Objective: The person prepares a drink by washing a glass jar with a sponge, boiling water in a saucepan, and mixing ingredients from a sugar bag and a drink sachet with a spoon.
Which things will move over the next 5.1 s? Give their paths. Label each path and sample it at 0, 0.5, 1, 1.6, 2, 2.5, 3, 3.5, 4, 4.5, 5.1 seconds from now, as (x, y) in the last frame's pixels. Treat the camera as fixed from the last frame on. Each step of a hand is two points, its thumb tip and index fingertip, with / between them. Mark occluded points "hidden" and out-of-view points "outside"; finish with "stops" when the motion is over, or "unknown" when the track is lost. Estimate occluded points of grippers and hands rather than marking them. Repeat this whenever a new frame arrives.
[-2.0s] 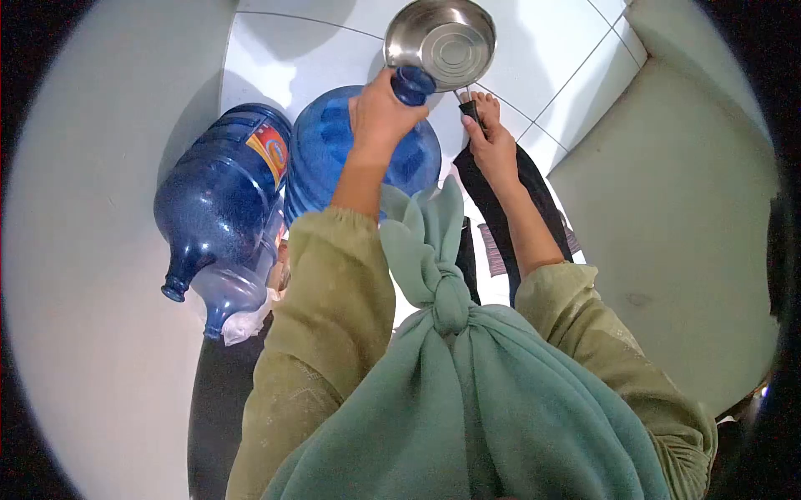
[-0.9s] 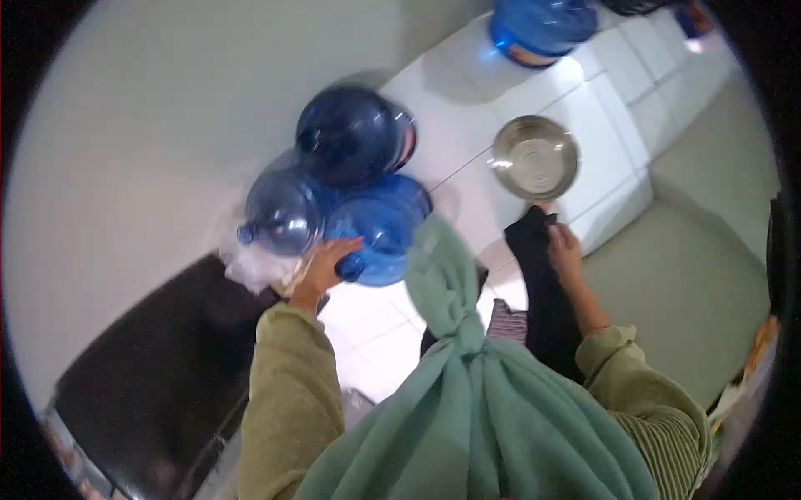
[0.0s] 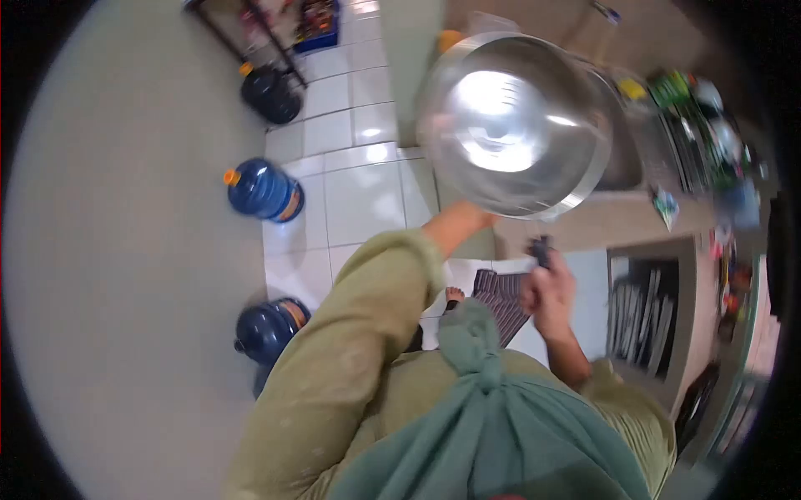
steel saucepan with black handle: (516, 125) (469, 163) (242, 310) (244, 280) (308, 275) (333, 292) (326, 272) (271, 279) (458, 289) (716, 381) (725, 405)
orange jug cap: hidden (375, 334) (293, 384) (287, 384) (294, 381) (287, 381) hidden hidden hidden hidden hidden
left hand: (508, 201)/(515, 193) (372, 320)/(373, 328) (299, 378)/(289, 382) (297, 377)/(287, 371) (303, 378)/(286, 373) (304, 379)/(293, 373) (294, 370)/(296, 373) (290, 368)/(293, 372) (325, 312)/(318, 309) (568, 287)/(568, 279) (655, 277)/(654, 275)
right hand: (530, 270)/(524, 249) (529, 275)/(514, 257) (286, 358)/(293, 349) (274, 341)/(284, 332) (358, 353)/(361, 341) (375, 354)/(379, 345) (364, 346)/(367, 338) (310, 342)/(314, 336) (483, 416)/(479, 393) (689, 405)/(689, 402) (715, 414)/(713, 414)

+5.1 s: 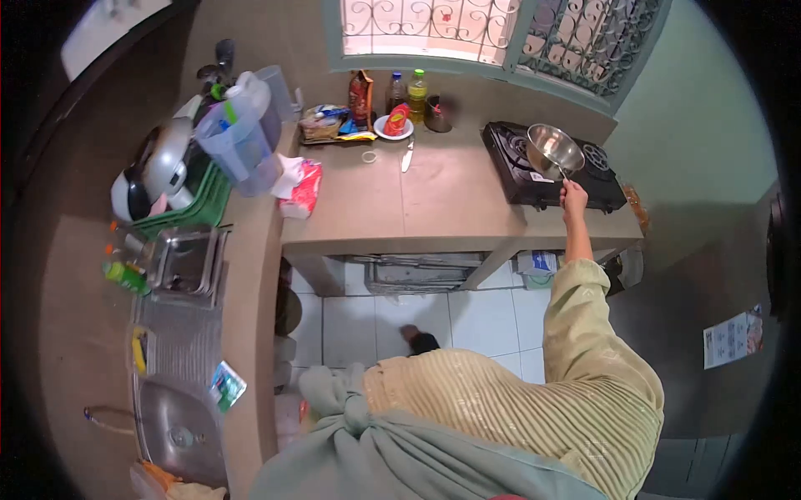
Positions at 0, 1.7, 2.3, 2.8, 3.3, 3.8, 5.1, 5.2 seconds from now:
yellow and green sponge: (139, 354) (139, 354) (139, 354) (139, 354) (133, 358) (133, 422) (185, 447) (174, 448)
left hand: (314, 391)/(313, 388) (224, 481)/(224, 478) (174, 491)/(173, 487) (183, 433)/(169, 445) (177, 426)/(166, 431) (157, 452)/(157, 451) stops
right hand: (564, 180)/(562, 183) (204, 314)/(200, 310) (89, 419)/(88, 408) (93, 392)/(91, 391) (140, 358)/(132, 359) (132, 420)/(122, 407) (186, 445)/(184, 447) (183, 444)/(180, 449)

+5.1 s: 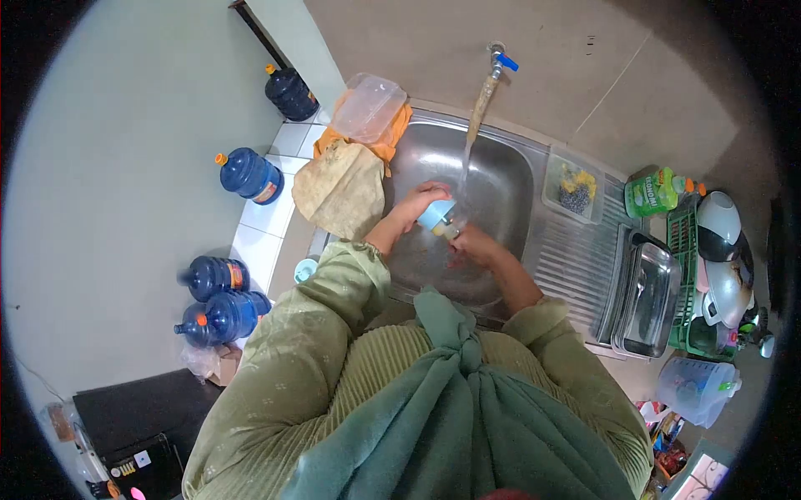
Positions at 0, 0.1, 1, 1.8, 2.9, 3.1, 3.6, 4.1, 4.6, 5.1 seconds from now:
glass jar with light blue band: (441, 217) (438, 206) (459, 203) (450, 179) (436, 170) (442, 174) (460, 172) stops
yellow and green sponge: (444, 230) (444, 216) (462, 210) (578, 179) (585, 187) stops
left hand: (446, 191)/(446, 189) (439, 183)/(444, 186) (469, 180)/(462, 182) (440, 160)/(448, 169) (452, 160)/(438, 151) (428, 157)/(446, 173) (448, 160)/(472, 171) (452, 154)/(458, 151) (459, 168)/(450, 158) (439, 158)/(461, 164)
right hand: (451, 248)/(444, 230) (454, 249)/(444, 232) (469, 216)/(469, 195) (588, 182)/(595, 176) (463, 159)/(450, 160) (450, 166)/(452, 165) (453, 165)/(466, 153) (476, 161)/(458, 162) (474, 161)/(470, 162) (450, 165)/(463, 167)

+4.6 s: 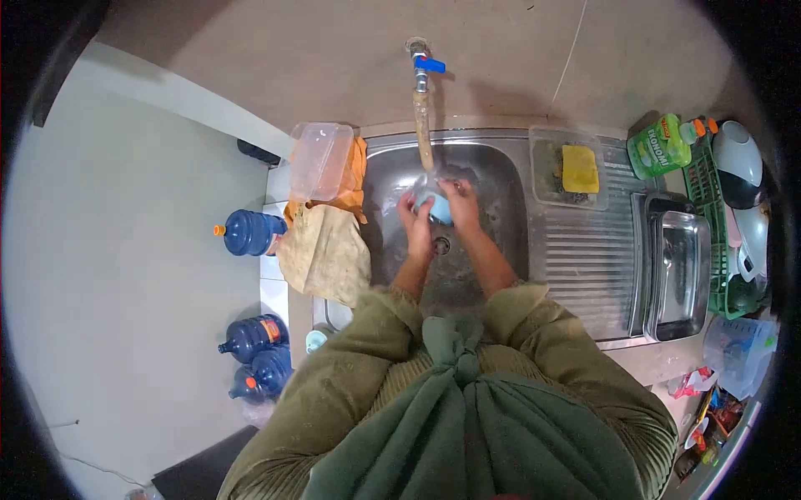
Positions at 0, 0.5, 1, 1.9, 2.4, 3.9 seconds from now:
glass jar with light blue band: (433, 204) (429, 204) (430, 198) (338, 258) (353, 285) (290, 342)
light blue jar lid: (317, 340) (317, 340) (317, 340) (329, 316) (431, 192) (452, 77)
left hand: (429, 196)/(419, 186) (405, 193)/(432, 189) (408, 188)/(432, 183) (370, 257)/(321, 223) (375, 273)/(334, 250) (258, 330)/(289, 286)
right hand: (446, 179)/(443, 179) (416, 201)/(434, 194) (475, 210)/(481, 207) (331, 320)/(328, 297) (443, 175)/(418, 186) (465, 52)/(450, 47)

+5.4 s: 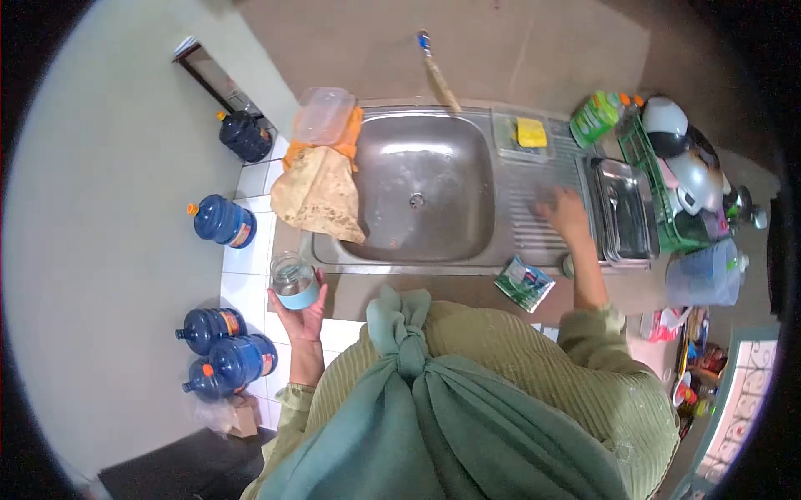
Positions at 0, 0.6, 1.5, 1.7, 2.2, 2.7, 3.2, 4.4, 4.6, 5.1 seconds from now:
glass jar with light blue band: (294, 281) (288, 297) (309, 291) stops
green and blue drink sachet: (524, 284) (524, 284) (520, 282) (520, 267) (507, 288) (289, 361) (598, 421) (679, 402) (678, 411) (659, 405)
kitchen knife: hidden hidden (659, 407) (659, 407) (659, 407) (659, 407) (659, 407) (691, 410) (686, 401) (671, 376)
left hand: (267, 289)/(293, 266) (290, 308)/(284, 296) (317, 303)/(287, 293) (249, 320)/(231, 305) (496, 281)/(509, 262) (451, 314)/(466, 314) (604, 424)/(590, 420) (688, 397)/(688, 390) (683, 408)/(683, 402) (670, 392)/(668, 391)
right hand: (540, 207)/(555, 186) (416, 46)/(429, 50) (536, 276)/(542, 270) (534, 266)/(534, 265) (534, 301)/(539, 287) (560, 391)/(572, 369) (634, 411)/(633, 409) (693, 431)/(702, 411) (689, 419)/(700, 394) (673, 407)/(680, 393)

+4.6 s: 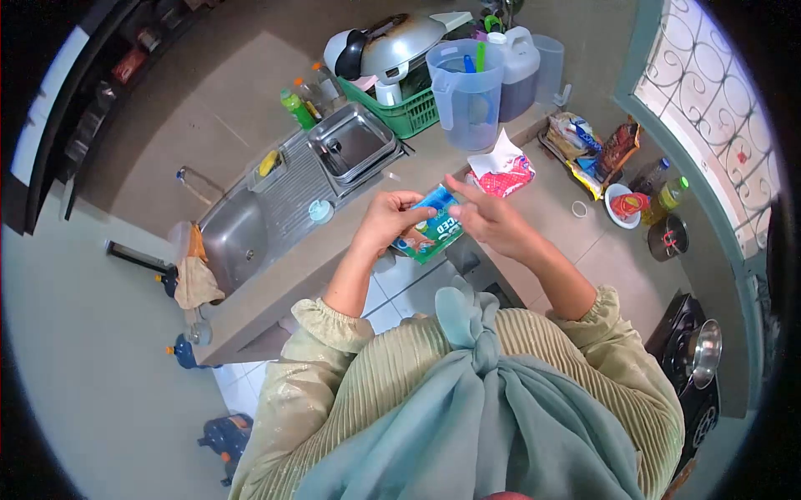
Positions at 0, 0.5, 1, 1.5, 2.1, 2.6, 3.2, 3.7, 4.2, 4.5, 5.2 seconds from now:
green and blue drink sachet: (429, 225) (427, 244) (420, 226) (393, 218) (345, 264) (354, 260) (383, 240) (419, 216) (448, 213) (452, 214) (435, 209)
kitchen knife: (466, 205) (416, 206) (464, 189) (460, 200) (446, 233) (393, 182) (387, 219) (421, 192) (443, 191) (446, 192) (434, 195)
left hand: (432, 215)/(435, 211) (429, 220)/(430, 221) (422, 237)/(423, 216) (379, 227)/(388, 226) (349, 250)/(353, 260) (361, 239)/(364, 244) (385, 227)/(389, 220) (427, 210)/(424, 209) (460, 209)/(455, 206) (460, 212)/(451, 215) (447, 210)/(444, 211)
right hand: (453, 214)/(447, 178) (434, 228)/(437, 208) (470, 189)/(467, 202) (471, 194)/(460, 211) (418, 221)/(414, 216) (375, 219)/(383, 219) (401, 237)/(403, 222) (433, 211)/(437, 199) (454, 208)/(457, 200) (453, 206)/(457, 207) (444, 215)/(447, 201)

